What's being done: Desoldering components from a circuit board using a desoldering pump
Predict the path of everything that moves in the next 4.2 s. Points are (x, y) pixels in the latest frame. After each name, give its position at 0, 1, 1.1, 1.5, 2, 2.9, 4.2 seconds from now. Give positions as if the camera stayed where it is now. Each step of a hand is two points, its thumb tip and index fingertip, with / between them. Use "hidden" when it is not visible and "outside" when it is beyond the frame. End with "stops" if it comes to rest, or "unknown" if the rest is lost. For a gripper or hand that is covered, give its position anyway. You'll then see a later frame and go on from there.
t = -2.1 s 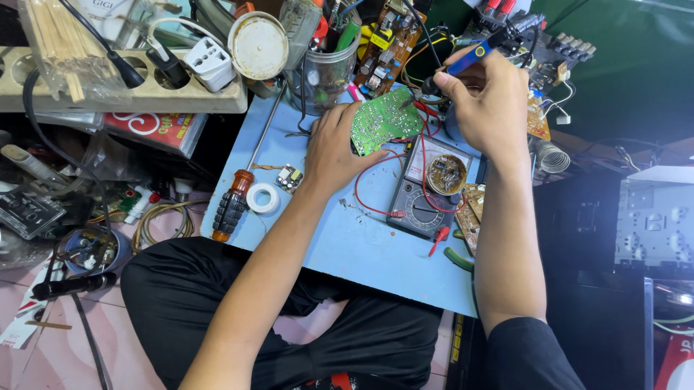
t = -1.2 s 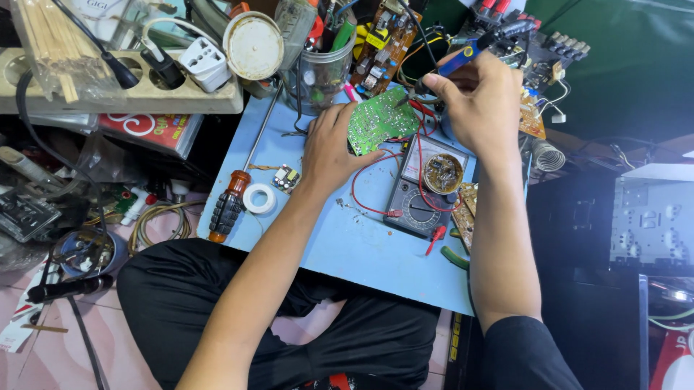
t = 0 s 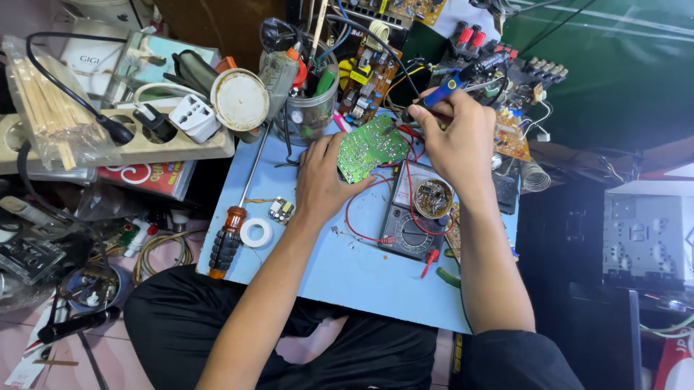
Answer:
blue soldering iron: (442, 91) (439, 91) (438, 92) (442, 92) (441, 92) (432, 92) (430, 85)
right hand: (415, 108)/(424, 98) (413, 113)/(417, 103) (413, 114)/(417, 103) (416, 113)/(416, 103) (415, 114)/(413, 107) (412, 118)/(410, 104) (407, 110)/(411, 97)

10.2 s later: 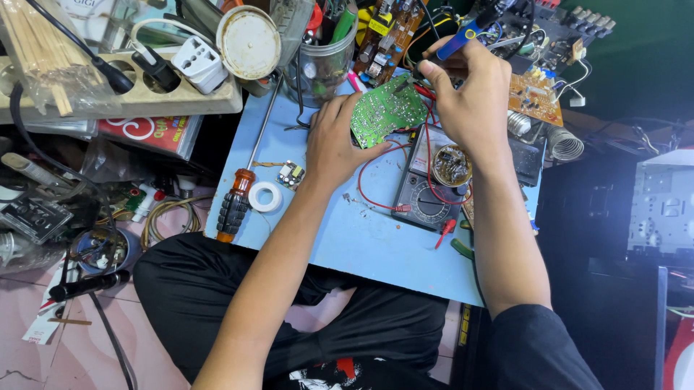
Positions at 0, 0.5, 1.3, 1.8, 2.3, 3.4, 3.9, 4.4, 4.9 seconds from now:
blue soldering iron: (459, 41) (461, 39) (438, 46) (450, 39) (458, 38) (462, 38) (452, 45) stops
right hand: (429, 69)/(432, 55) (429, 71)/(436, 52) (416, 74)/(424, 55) (421, 66)/(434, 54) (427, 65)/(436, 50) (429, 63)/(443, 62) (420, 70)/(437, 62) (421, 76)/(432, 61) (426, 75)/(432, 55)

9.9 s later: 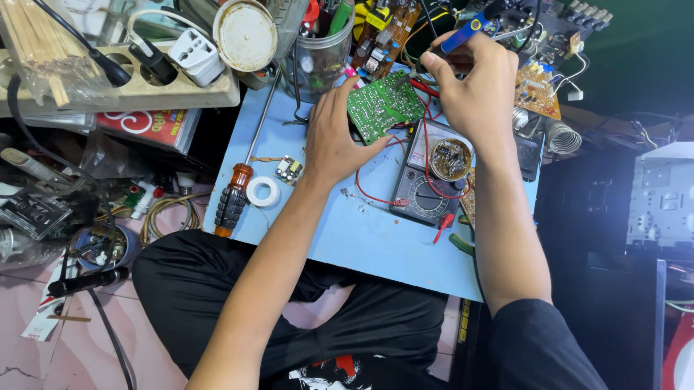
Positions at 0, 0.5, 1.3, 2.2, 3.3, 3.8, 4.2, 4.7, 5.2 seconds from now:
blue soldering iron: (463, 34) (462, 34) (451, 36) (459, 33) (461, 36) (456, 36) (448, 35) stops
right hand: (432, 60)/(438, 48) (428, 62)/(438, 55) (416, 64)/(430, 52) (427, 62)/(440, 55) (429, 62)/(437, 51) (422, 66)/(434, 54) stops

